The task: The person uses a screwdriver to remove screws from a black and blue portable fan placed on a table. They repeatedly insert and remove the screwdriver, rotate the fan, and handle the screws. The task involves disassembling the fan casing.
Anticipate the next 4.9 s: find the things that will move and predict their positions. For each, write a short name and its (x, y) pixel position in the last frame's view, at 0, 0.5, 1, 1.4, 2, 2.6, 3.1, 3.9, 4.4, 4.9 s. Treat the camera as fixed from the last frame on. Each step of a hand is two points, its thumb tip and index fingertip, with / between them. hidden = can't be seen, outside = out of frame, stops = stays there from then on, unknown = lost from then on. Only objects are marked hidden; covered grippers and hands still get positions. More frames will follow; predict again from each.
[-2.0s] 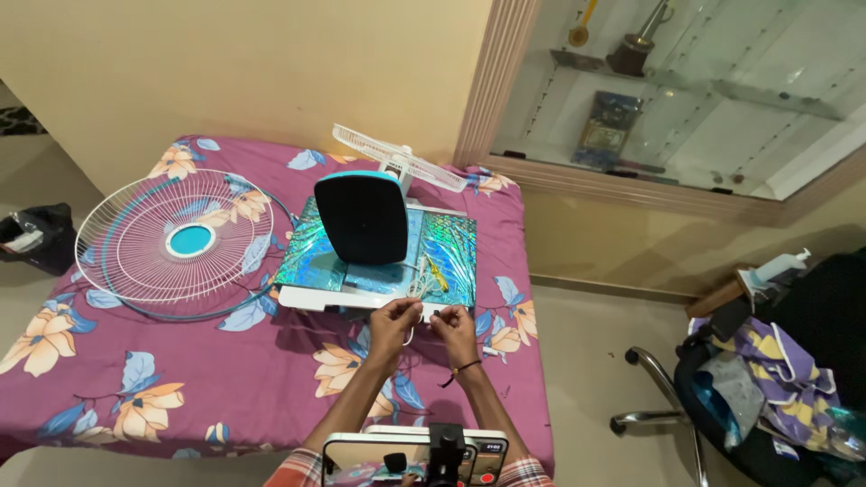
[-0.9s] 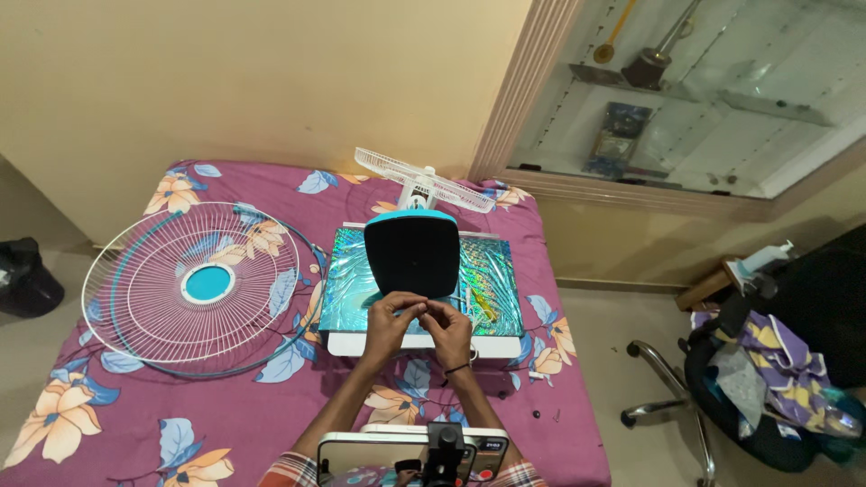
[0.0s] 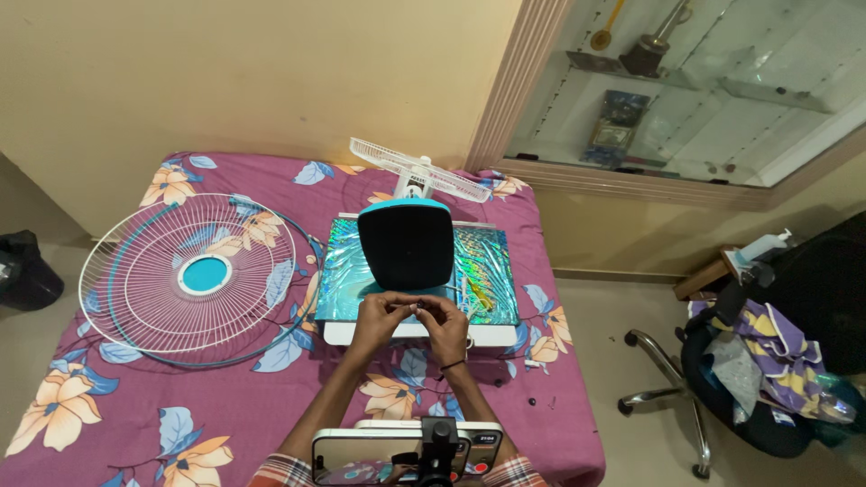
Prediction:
small screw with black rubber foot: (415, 306) (456, 324) (480, 338) (485, 332) (462, 316) (419, 310) (418, 292) (455, 252) (458, 238) (457, 234)
left hand: (415, 307)/(417, 299) (453, 323)/(454, 315) (477, 339)/(473, 326) (484, 334)/(478, 323) (463, 321)/(459, 308) (418, 313)/(413, 300) (415, 299)/(415, 286) (436, 236)/(442, 203) (442, 233)/(443, 211) (449, 234)/(451, 214)
right hand: (417, 309)/(419, 299) (456, 327)/(457, 316) (481, 341)/(478, 330) (485, 336)/(480, 324) (463, 316)/(459, 308) (424, 312)/(420, 305) (420, 294)/(421, 291) (459, 252)/(458, 249) (459, 245)/(461, 238) (458, 238)/(460, 232)

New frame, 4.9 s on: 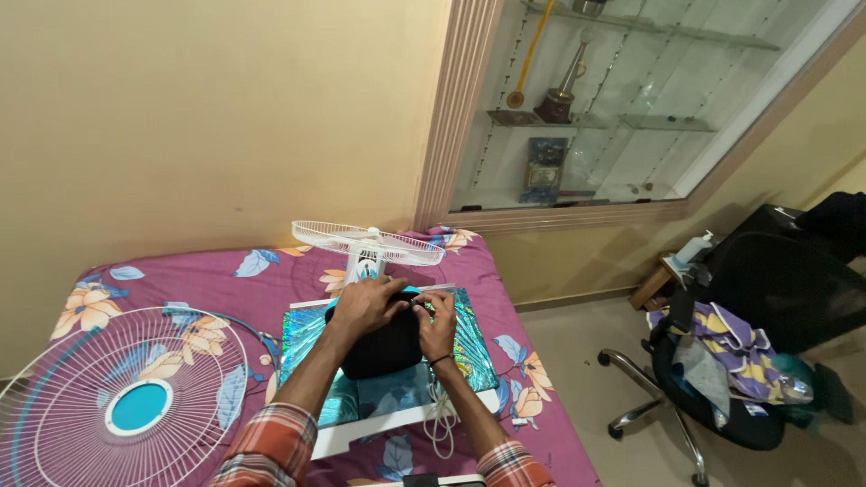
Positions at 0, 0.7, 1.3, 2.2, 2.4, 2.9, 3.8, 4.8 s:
yellow-handled screwdriver: (461, 358) (461, 358) (461, 358) (461, 358) (461, 358) (461, 358) (453, 361) (442, 343)
right hand: (415, 307)/(417, 300) (415, 310)/(416, 305) (412, 307)/(414, 302) (413, 303)/(421, 294) (415, 303)/(420, 296) (441, 337)/(446, 328) (460, 367)/(465, 364) (440, 344)/(441, 328)

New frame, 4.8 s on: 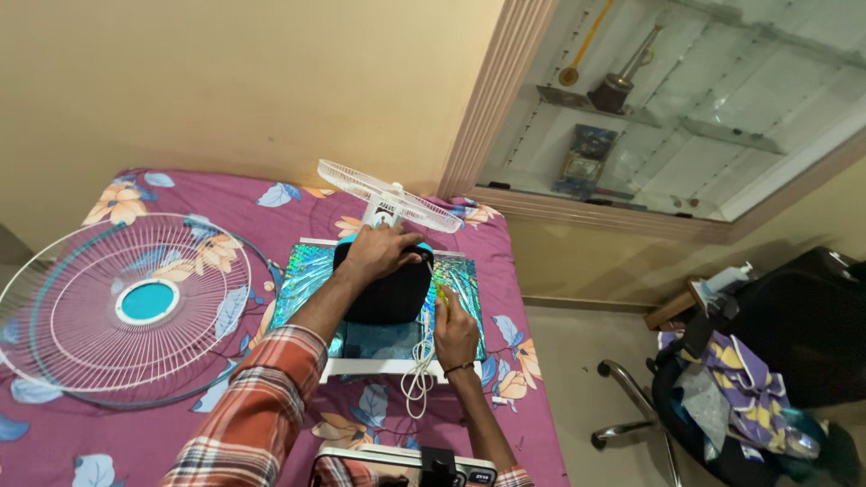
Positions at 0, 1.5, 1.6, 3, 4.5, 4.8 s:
right hand: (440, 298)/(443, 283) (443, 289)/(438, 280) (443, 288)/(436, 282) (428, 298)/(430, 276) (435, 290)/(421, 286) (434, 292)/(435, 281)

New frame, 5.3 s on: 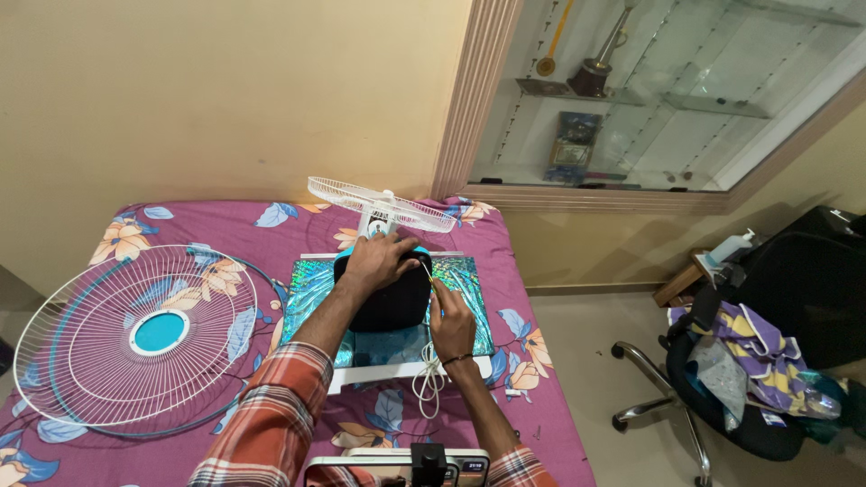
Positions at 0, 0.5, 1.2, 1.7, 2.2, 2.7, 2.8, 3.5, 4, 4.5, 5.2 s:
yellow-handled screwdriver: (434, 287) (433, 285) (434, 288) (434, 284) (434, 285) (433, 284) (432, 283) (429, 283) (433, 284) (447, 275) (449, 268)
left hand: (418, 266)/(414, 243) (417, 266)/(414, 243) (417, 268)/(416, 245) (417, 266)/(414, 244) (417, 267)/(414, 244) (417, 266)/(414, 243) (418, 266)/(415, 243) (415, 268)/(417, 244) (406, 265)/(410, 232) (370, 274)/(337, 236) (366, 282)/(355, 250)
right hand: (434, 296)/(436, 278) (434, 296)/(435, 277) (440, 287)/(426, 284) (436, 294)/(438, 277) (435, 298)/(436, 276) (440, 303)/(434, 278) (441, 304)/(434, 277) (428, 291)/(431, 278) (439, 284)/(426, 283) (439, 277)/(446, 271) (436, 269)/(441, 263)

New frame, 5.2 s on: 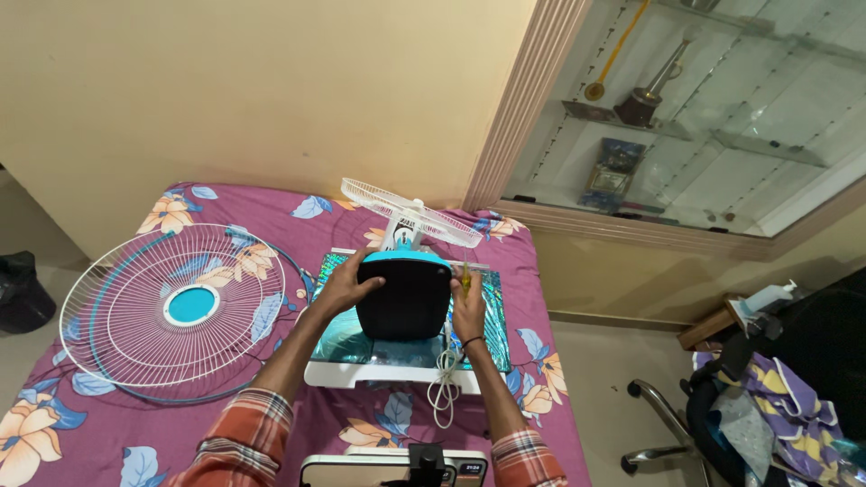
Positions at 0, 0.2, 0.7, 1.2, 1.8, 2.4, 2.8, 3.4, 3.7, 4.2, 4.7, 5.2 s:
yellow-handled screwdriver: (465, 279) (452, 268) (445, 268) (447, 263) (447, 263) (451, 261) (449, 272) (455, 291) (457, 290) (441, 287) stops
left hand: (383, 282)/(376, 249) (382, 283)/(373, 244) (375, 204)/(364, 176) (402, 227)/(395, 207) (350, 257)/(343, 239) (333, 256)/(328, 237) (350, 257)/(345, 237) (429, 270)/(435, 247) stops
right hand: (453, 278)/(459, 273) (443, 272)/(449, 257) (437, 276)/(443, 260) (443, 274)/(448, 259) (441, 275)/(447, 259) (443, 271)/(451, 250) (439, 280)/(447, 257) (444, 293)/(449, 271) (445, 303)/(458, 275) (440, 300)/(444, 278) stops

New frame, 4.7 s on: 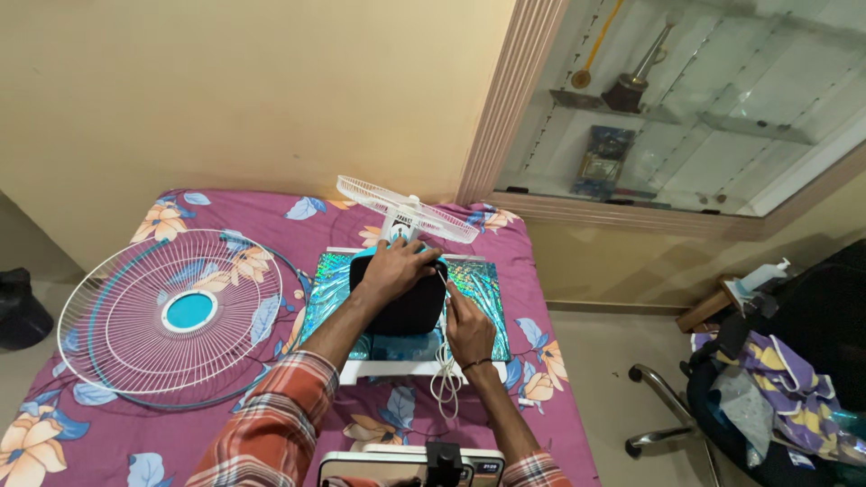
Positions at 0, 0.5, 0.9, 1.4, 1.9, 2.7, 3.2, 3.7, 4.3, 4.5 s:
right hand: (448, 301)/(450, 280) (448, 300)/(449, 279) (444, 308)/(447, 282) (449, 296)/(437, 294) (452, 293)/(446, 301) (442, 296)/(444, 288) (450, 292)/(435, 286) (446, 307)/(452, 284) stops

